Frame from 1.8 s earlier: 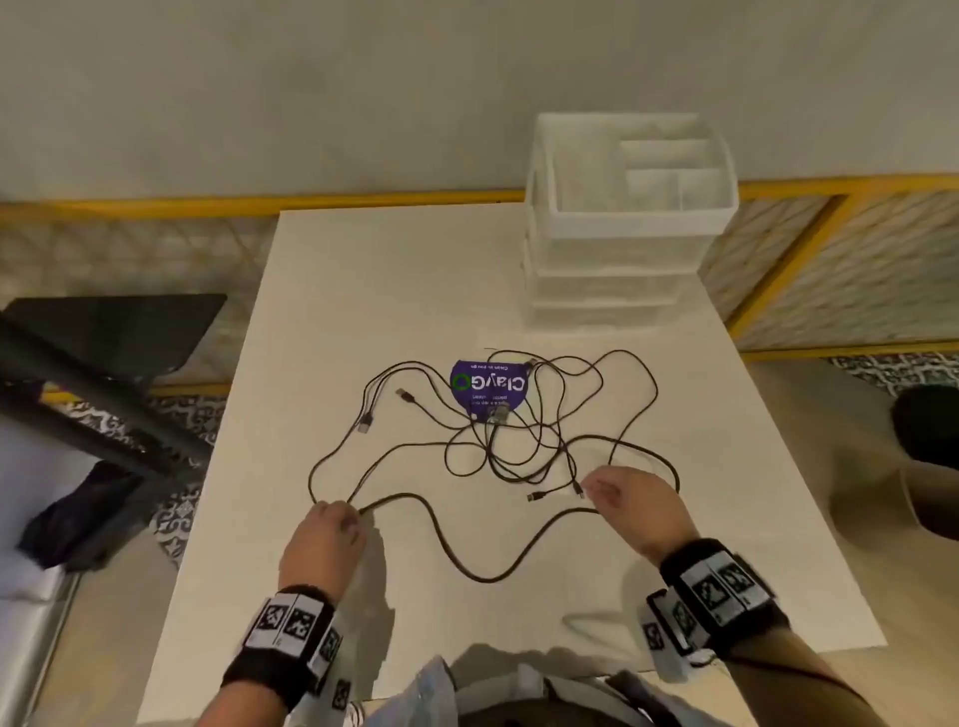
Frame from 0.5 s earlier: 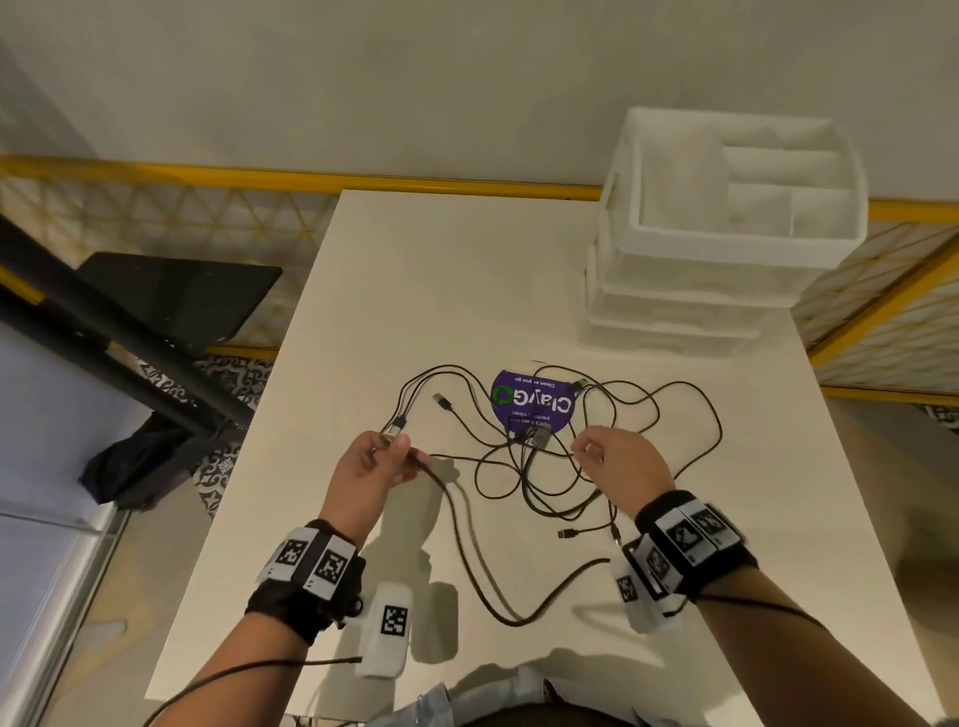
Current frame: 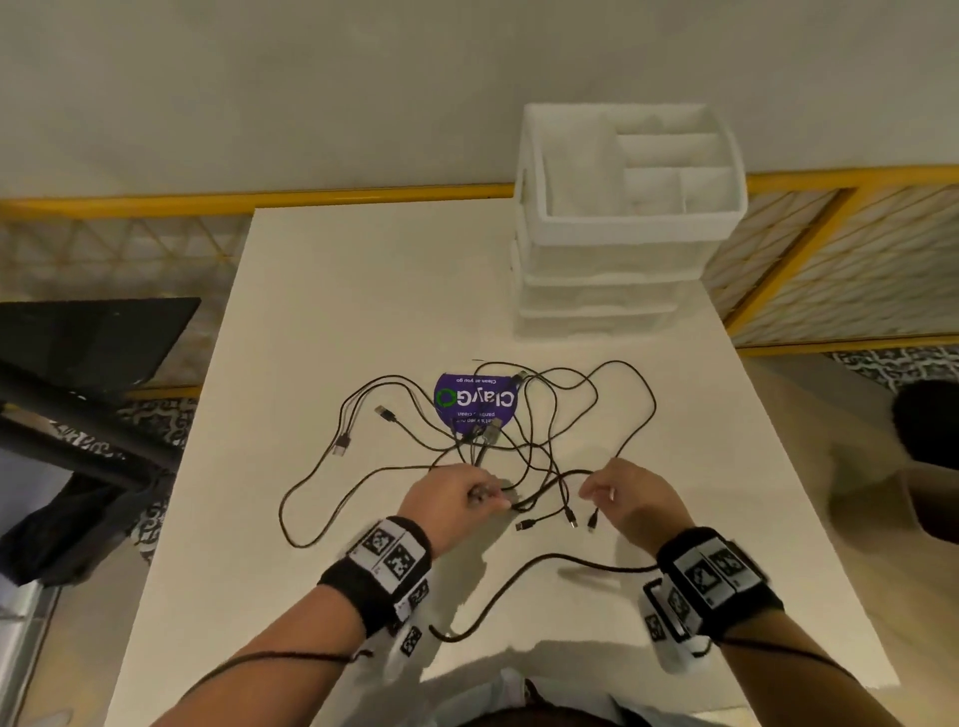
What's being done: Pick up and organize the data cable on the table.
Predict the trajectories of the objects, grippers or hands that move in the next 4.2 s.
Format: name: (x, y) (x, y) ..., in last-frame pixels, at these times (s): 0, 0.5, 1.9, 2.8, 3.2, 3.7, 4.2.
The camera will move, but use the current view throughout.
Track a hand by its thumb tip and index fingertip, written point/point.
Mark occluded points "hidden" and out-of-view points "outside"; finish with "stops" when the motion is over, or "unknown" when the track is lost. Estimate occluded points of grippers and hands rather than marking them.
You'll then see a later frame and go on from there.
bunch of black data cables: (509, 472) (515, 466) (517, 448) (502, 467) (503, 467) (501, 460) (479, 444)
left hand: (508, 496)/(500, 494) (528, 513)/(530, 495) (529, 399)/(537, 395) (423, 432)/(419, 449) (431, 431)/(432, 437) (454, 421)/(448, 433) (450, 357)/(452, 354)
right hand: (596, 490)/(581, 497) (613, 503)/(579, 487) (580, 501)/(566, 484) (625, 388)/(626, 402) (615, 405)/(593, 415) (609, 426)/(594, 442) (561, 401)/(567, 415)

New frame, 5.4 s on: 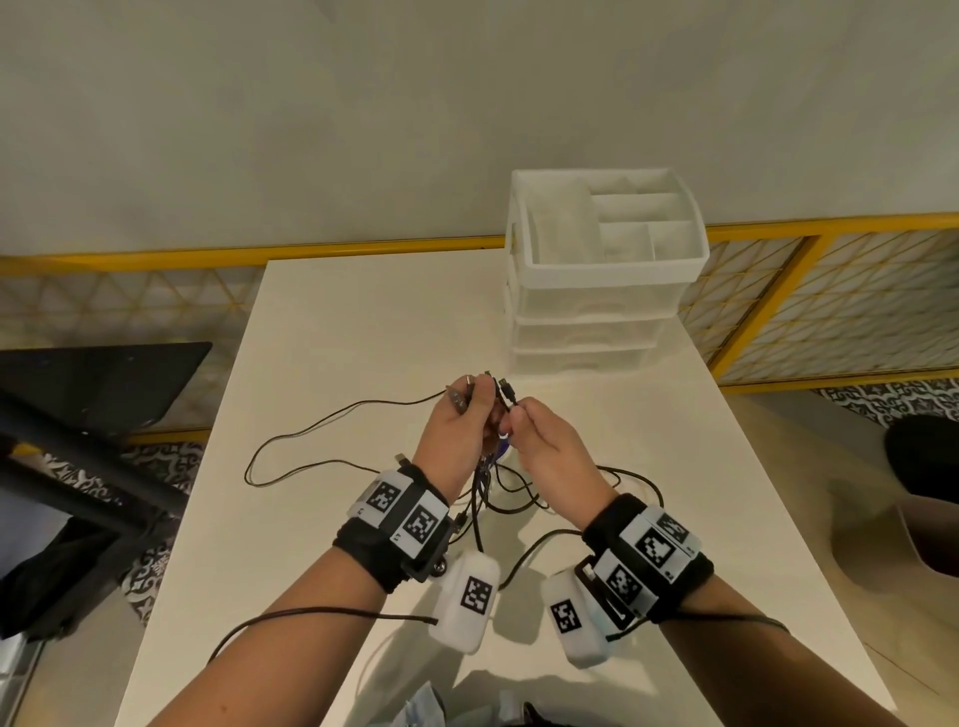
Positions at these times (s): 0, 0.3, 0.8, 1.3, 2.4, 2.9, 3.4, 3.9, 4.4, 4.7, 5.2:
bunch of black data cables: (482, 465) (475, 472) (460, 505) (462, 514) (516, 510) (502, 504) (504, 504) (510, 509) (506, 513) (503, 507) (505, 496)
left hand: (487, 373)/(493, 410) (495, 399)/(499, 384) (488, 427)/(484, 443) (442, 392)/(479, 424) (512, 396)/(546, 408) (466, 388)/(498, 400) (484, 377)/(507, 380) (519, 400)/(545, 419) (548, 444)/(539, 438) (517, 410)/(526, 414) (447, 359)/(472, 388)
right hand: (511, 409)/(501, 436) (496, 420)/(484, 442) (467, 460)/(454, 472) (465, 473)/(452, 483) (510, 446)/(508, 474) (538, 422)/(521, 442) (505, 441)/(497, 459) (503, 439)/(505, 479) (498, 489)/(493, 480) (491, 484)/(491, 441) (486, 463)/(494, 482)

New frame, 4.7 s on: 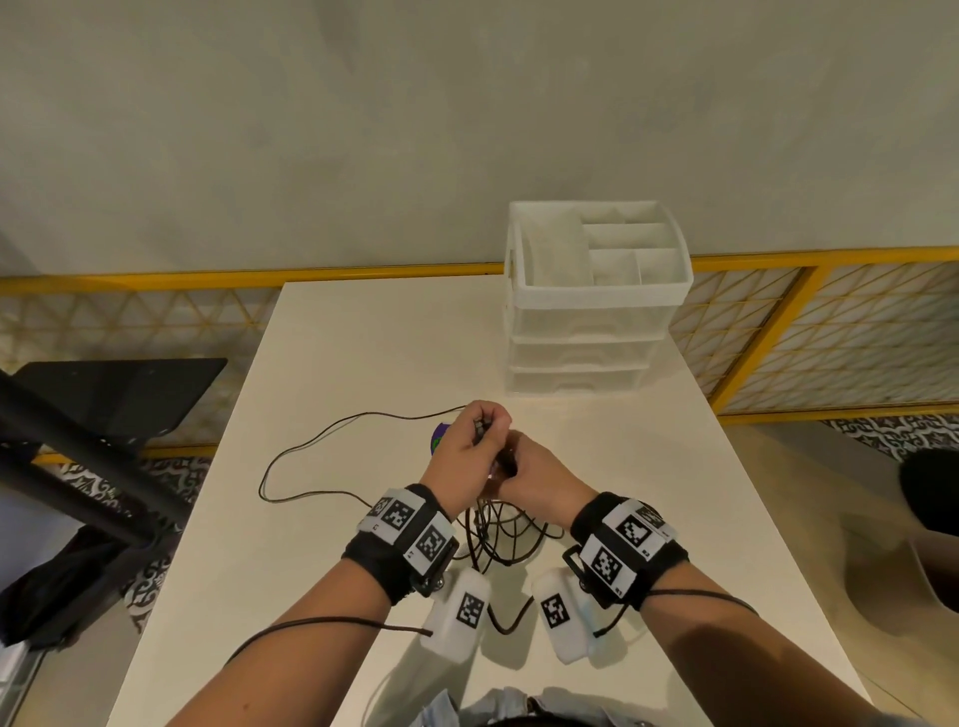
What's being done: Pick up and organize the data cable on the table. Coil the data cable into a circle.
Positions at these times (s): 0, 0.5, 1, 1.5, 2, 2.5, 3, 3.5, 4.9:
bunch of black data cables: (489, 513) (489, 500) (503, 493) (509, 494) (512, 441) (502, 466) (495, 452) (484, 452) (476, 494)
left hand: (503, 419)/(511, 422) (438, 369)/(461, 397) (454, 391)/(456, 399) (503, 421)/(507, 447) (460, 366)/(447, 416) (465, 384)/(468, 420) (468, 405)/(476, 396) (448, 377)/(484, 407) (497, 414)/(506, 466)
right hand: (479, 491)/(481, 451) (473, 469)/(481, 488) (498, 452)/(487, 467) (501, 441)/(496, 438) (510, 438)/(505, 447) (514, 416)/(488, 422) (510, 430)/(495, 451) (493, 436)/(485, 475) (471, 472)/(496, 454)

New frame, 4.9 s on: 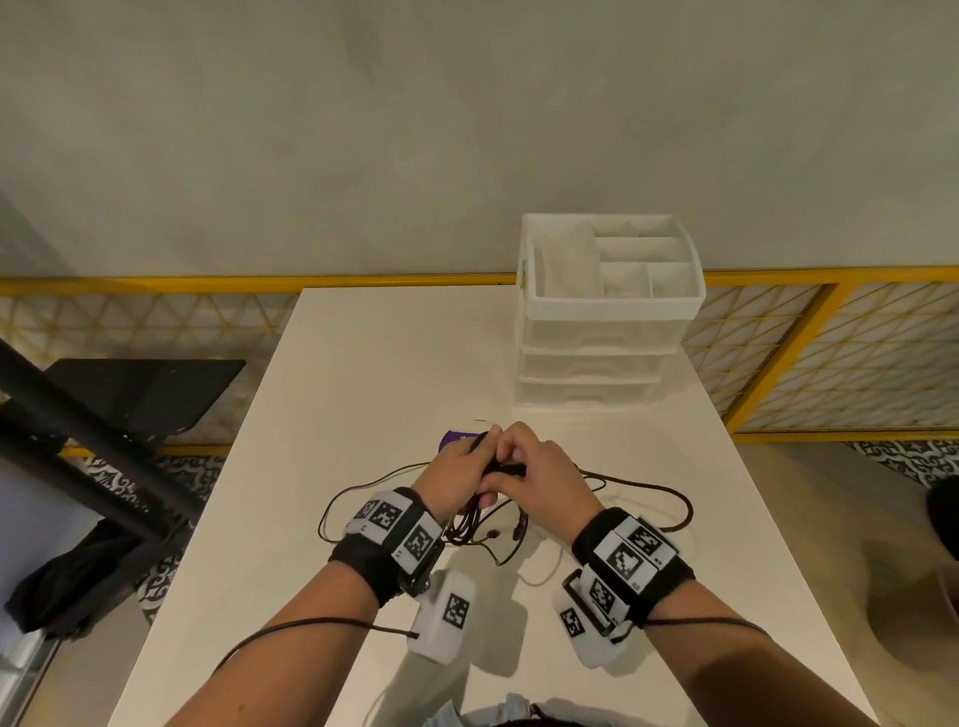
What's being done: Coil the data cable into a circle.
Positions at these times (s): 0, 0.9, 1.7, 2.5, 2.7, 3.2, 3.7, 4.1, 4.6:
bunch of black data cables: (479, 502) (497, 416) (484, 437) (491, 448) (489, 447) (467, 449) (447, 438) (415, 424) (458, 452)
left hand: (503, 423)/(510, 475) (476, 360)/(468, 420) (509, 420)/(503, 432) (487, 392)/(525, 414) (486, 391)/(522, 433) (440, 362)/(470, 413) (404, 328)/(443, 385) (347, 312)/(400, 368) (421, 341)/(455, 403)
right hand: (475, 480)/(500, 463) (528, 459)/(532, 466) (523, 413)/(514, 445) (497, 439)/(502, 477) (493, 445)/(502, 483) (484, 496)/(500, 498) (506, 474)/(498, 459) (547, 457)/(541, 458) (533, 482)/(517, 442)

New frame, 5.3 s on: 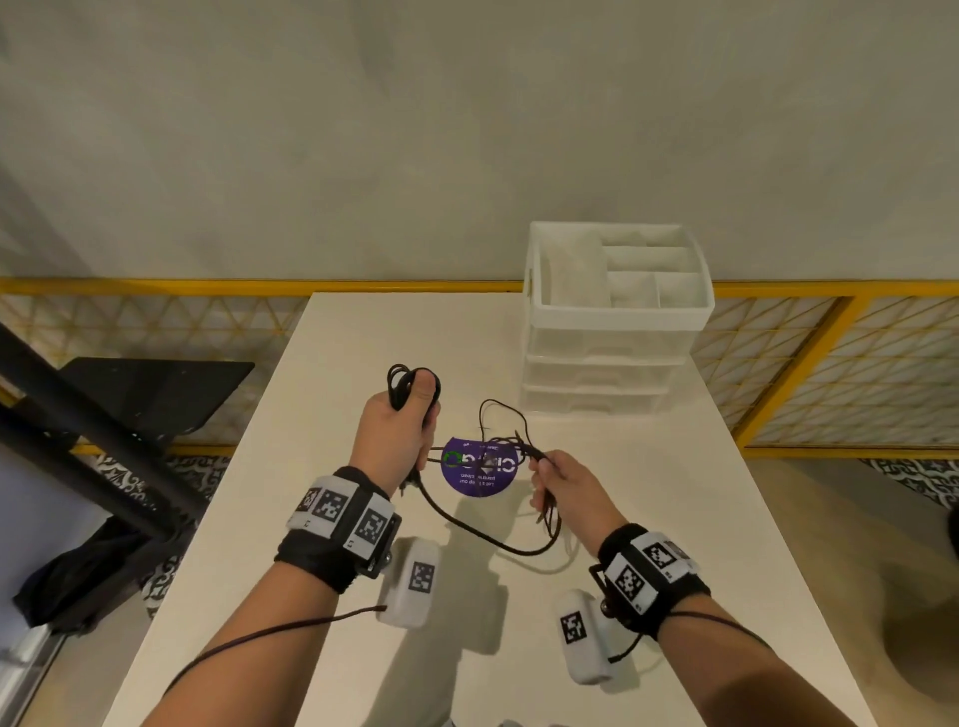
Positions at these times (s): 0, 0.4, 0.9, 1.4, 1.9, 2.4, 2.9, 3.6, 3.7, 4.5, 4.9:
bunch of black data cables: (427, 442) (408, 442) (417, 446) (431, 428) (391, 426) (374, 422) (438, 425) (385, 413) (399, 417) (409, 428) (360, 409)
left hand: (426, 365)/(432, 425) (377, 348)/(395, 398) (376, 341)/(411, 401) (364, 317)/(418, 378) (324, 320)/(382, 378) (297, 313)/(361, 368) (381, 317)/(434, 378) (310, 306)/(375, 361) (330, 311)/(392, 368) (360, 321)/(406, 384) (293, 296)/(350, 358)
right hand: (542, 463)/(531, 475) (580, 463)/(569, 469) (586, 476)/(613, 479) (469, 473)/(468, 466) (487, 478)/(484, 489) (511, 479)/(504, 469) (469, 500)/(486, 462) (516, 463)/(499, 442) (492, 473)/(479, 452) (477, 501)/(477, 496) (521, 490)/(536, 497)

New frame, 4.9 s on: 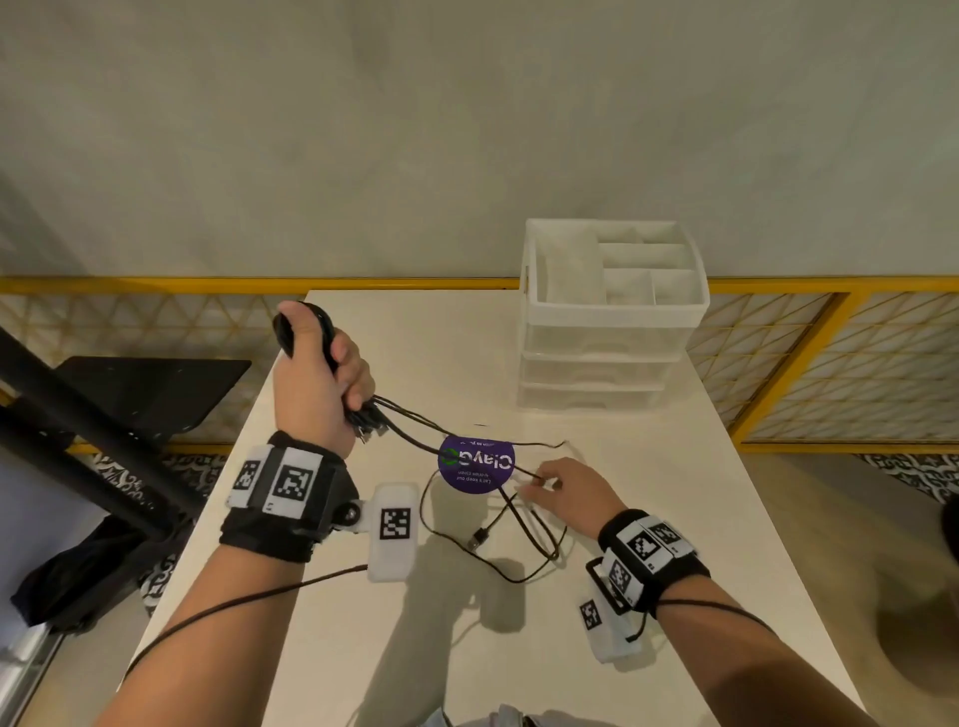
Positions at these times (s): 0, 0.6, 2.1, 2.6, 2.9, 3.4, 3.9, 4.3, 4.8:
bunch of black data cables: (357, 408) (431, 410) (441, 423) (471, 427) (465, 424) (473, 430) (460, 428) (424, 409) (429, 444)
left hand: (288, 295)/(346, 357) (376, 302)/(428, 374) (454, 368)/(446, 419) (510, 427)/(490, 433) (490, 402)/(500, 420) (459, 376)/(504, 392) (430, 355)/(469, 405) (371, 320)/(424, 368) (458, 368)/(455, 424)
right hand: (518, 487)/(532, 494) (447, 482)/(449, 425) (504, 414)/(485, 409) (517, 387)/(502, 384) (511, 386)/(503, 380) (494, 412)/(496, 422) (488, 429)/(491, 444) (497, 465)/(502, 478) (491, 469)/(486, 469)

